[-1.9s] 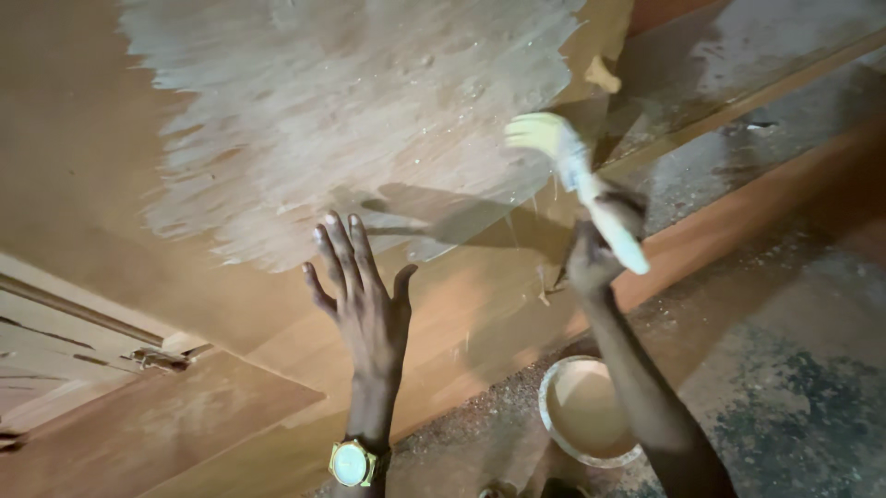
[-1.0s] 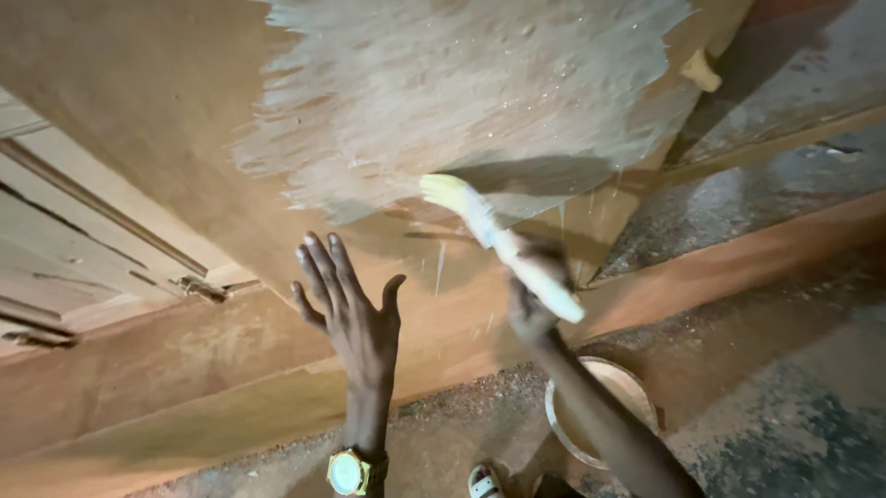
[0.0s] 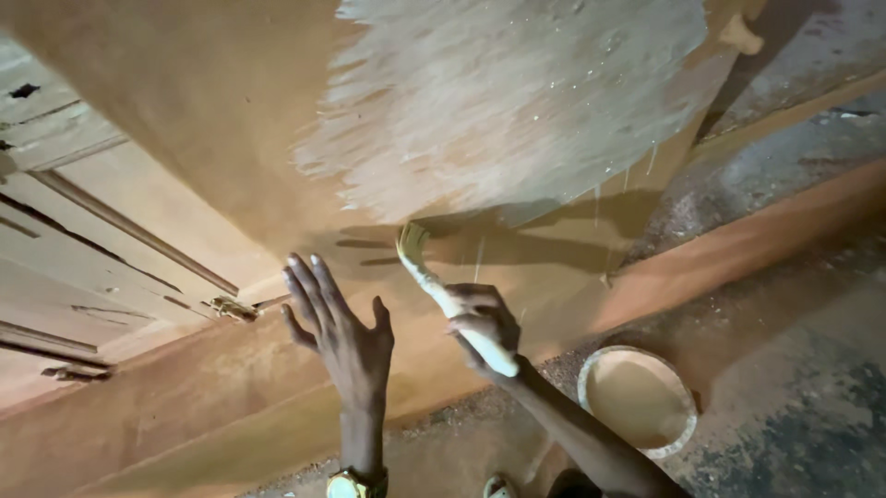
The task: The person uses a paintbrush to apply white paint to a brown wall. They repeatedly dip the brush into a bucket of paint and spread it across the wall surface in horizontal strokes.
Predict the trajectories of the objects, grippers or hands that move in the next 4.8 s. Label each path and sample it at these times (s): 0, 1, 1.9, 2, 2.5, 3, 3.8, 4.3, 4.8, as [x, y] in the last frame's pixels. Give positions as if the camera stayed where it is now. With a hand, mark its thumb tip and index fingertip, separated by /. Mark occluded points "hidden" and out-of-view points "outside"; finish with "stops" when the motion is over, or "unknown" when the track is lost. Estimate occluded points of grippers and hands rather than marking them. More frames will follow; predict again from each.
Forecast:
white-handled paintbrush: [446, 297] [426, 298] [569, 256] [514, 273] [509, 276] [575, 250] [603, 234] [413, 263] [578, 138]
left hand: [379, 300]/[312, 257] [364, 303]/[312, 254] [385, 312]/[343, 256] [378, 313]/[342, 258] [357, 317]/[340, 260] [368, 311]/[340, 256] [331, 304]/[278, 251] [328, 283]/[275, 222] [315, 259]/[264, 189]
right hand: [447, 322]/[455, 313] [432, 322]/[440, 315] [559, 274]/[561, 274] [518, 295]/[511, 290] [511, 298]/[520, 290] [562, 267]/[576, 261] [600, 245]/[616, 239] [417, 289]/[432, 275] [582, 158]/[618, 142]

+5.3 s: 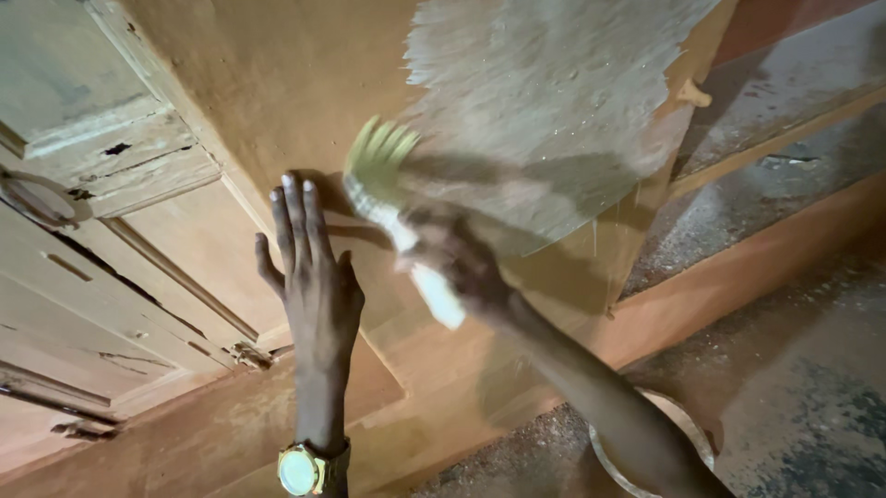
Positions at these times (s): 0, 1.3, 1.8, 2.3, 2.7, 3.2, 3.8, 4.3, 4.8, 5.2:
white-handled paintbrush: [395, 228] [416, 236] [718, 93] [510, 225] [699, 123] [708, 129] [793, 79] [641, 167] [740, 114] [747, 118]
left hand: [339, 266]/[307, 189] [313, 251]/[277, 203] [370, 239]/[333, 183] [380, 247]/[363, 173] [429, 231]/[421, 169] [502, 225]/[508, 161] [526, 224]/[535, 162] [538, 218]/[538, 161] [566, 215]/[561, 163] [566, 205]/[555, 148]
right hand: [405, 259]/[406, 253] [427, 263]/[436, 250] [687, 125]/[715, 114] [520, 241]/[532, 227] [696, 144]/[726, 128] [688, 157]/[702, 146] [786, 103]/[814, 89] [641, 190]/[652, 182] [736, 137]/[762, 128] [733, 142]/[754, 135]

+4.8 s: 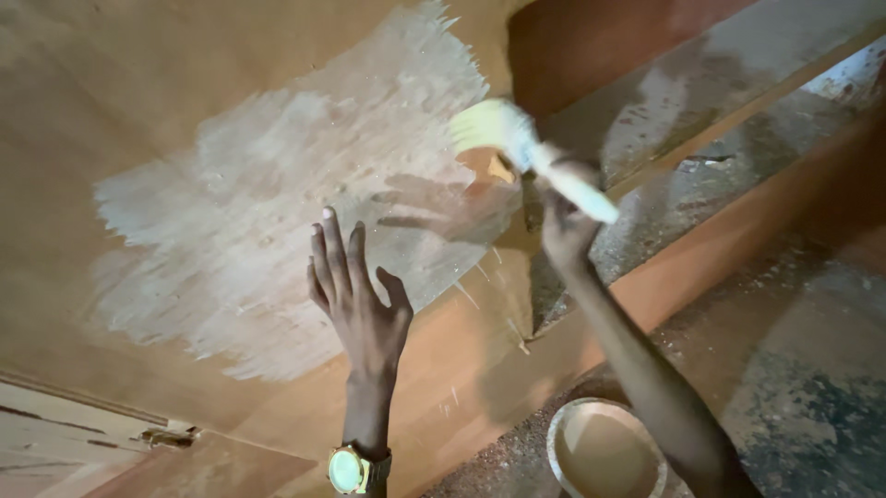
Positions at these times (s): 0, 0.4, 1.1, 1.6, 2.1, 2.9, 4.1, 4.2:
white-handled paintbrush: [537, 156] [536, 162] [490, 166] [523, 156] [485, 169] [454, 266] [545, 237] [508, 250]
left hand: [378, 273]/[355, 224] [383, 261]/[349, 209] [361, 279]/[332, 221] [358, 277]/[329, 222] [361, 281]/[331, 227] [374, 285]/[340, 238] [381, 299]/[352, 251] [377, 304]/[345, 258]
right hand: [540, 178]/[558, 168] [533, 184]/[543, 178] [498, 191]/[506, 177] [515, 184]/[519, 178] [503, 185]/[510, 170] [456, 292]/[459, 283] [533, 263]/[542, 258] [500, 278]/[508, 270]

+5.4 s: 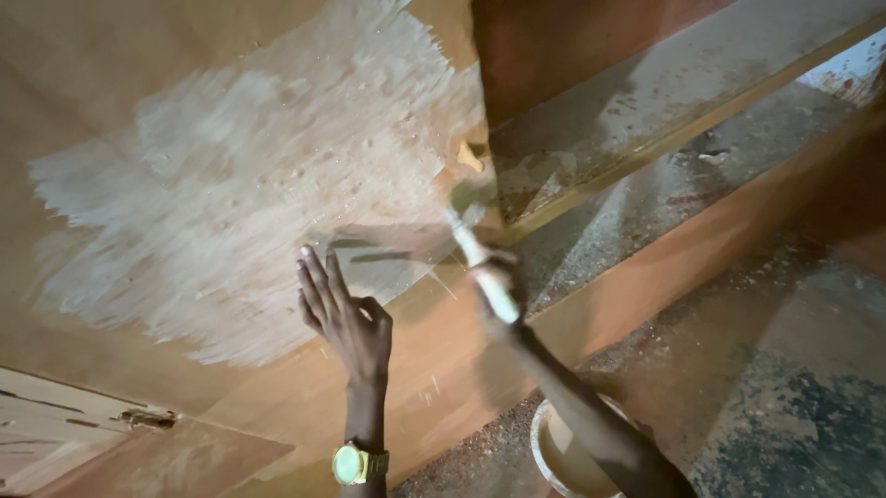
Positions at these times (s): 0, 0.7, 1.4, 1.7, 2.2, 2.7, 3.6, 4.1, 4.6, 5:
white-handled paintbrush: [476, 255] [539, 201] [443, 292] [451, 277] [449, 294] [515, 341] [601, 454] [590, 468] [611, 456] [622, 422]
left hand: [358, 303]/[326, 250] [347, 305]/[320, 255] [367, 339]/[333, 302] [368, 351]/[337, 314] [377, 366]/[347, 331] [450, 380]/[434, 340] [554, 455]/[539, 415] [515, 431]/[500, 398] [469, 404]/[455, 375] [387, 364]/[354, 341]
right hand: [469, 277]/[474, 271] [546, 215]/[555, 207] [447, 313]/[446, 306] [473, 292]/[479, 276] [448, 313]/[445, 309] [520, 363]/[524, 354] [602, 458]/[603, 444] [578, 461]/[575, 449] [601, 445]/[606, 434] [648, 423]/[643, 409]

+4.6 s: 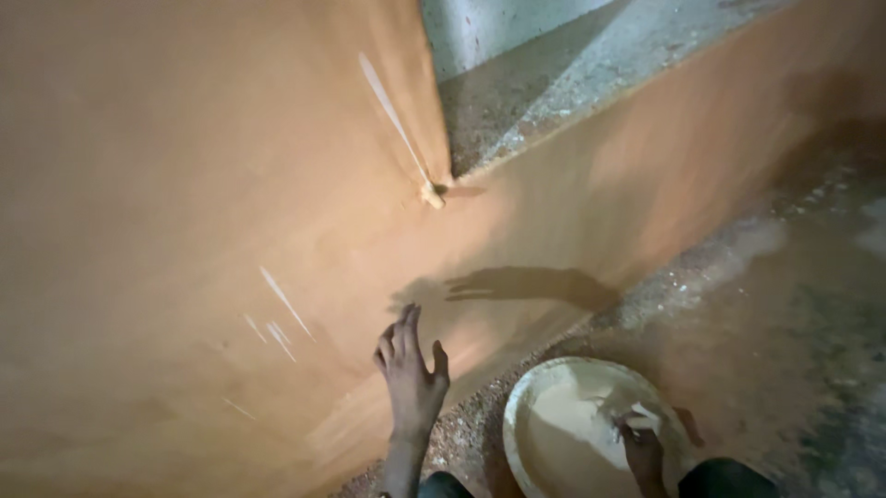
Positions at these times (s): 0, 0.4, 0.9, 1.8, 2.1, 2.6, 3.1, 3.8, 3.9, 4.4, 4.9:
white-handled paintbrush: [626, 418] [638, 370] outside outside outside outside outside outside outside outside outside
left hand: [436, 346]/[415, 306] [299, 267]/[232, 217] outside outside outside outside outside outside outside outside outside
right hand: [612, 405]/[618, 393] [671, 367]/[664, 353] outside outside outside outside outside outside outside outside outside

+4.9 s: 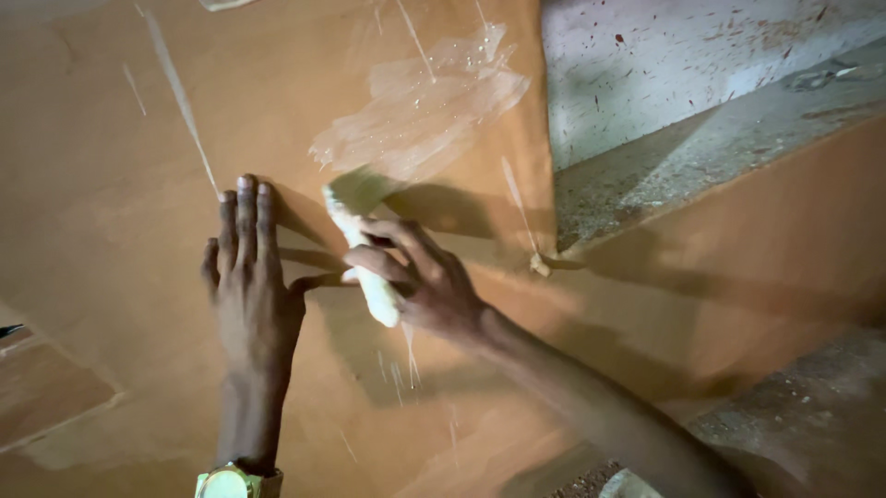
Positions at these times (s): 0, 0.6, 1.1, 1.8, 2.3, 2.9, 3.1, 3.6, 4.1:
white-handled paintbrush: [359, 242] [551, 145] [417, 223] [550, 171] [448, 241] [533, 198] [613, 174] [422, 282] [570, 196]
left hand: [313, 283]/[258, 191] [318, 285]/[237, 200] [314, 300]/[238, 214] [311, 303]/[245, 220] [328, 314]/[258, 231] [342, 324]/[270, 243] [345, 324]/[270, 245] [351, 322]/[273, 245] [322, 331]/[239, 256]
right hand: [353, 278]/[357, 252] [569, 155]/[571, 144] [435, 259]/[414, 241] [559, 186]/[570, 172] [449, 259]/[449, 246] [545, 221]/[556, 203] [614, 196]/[631, 179] [430, 303]/[432, 287] [548, 221]/[562, 211]

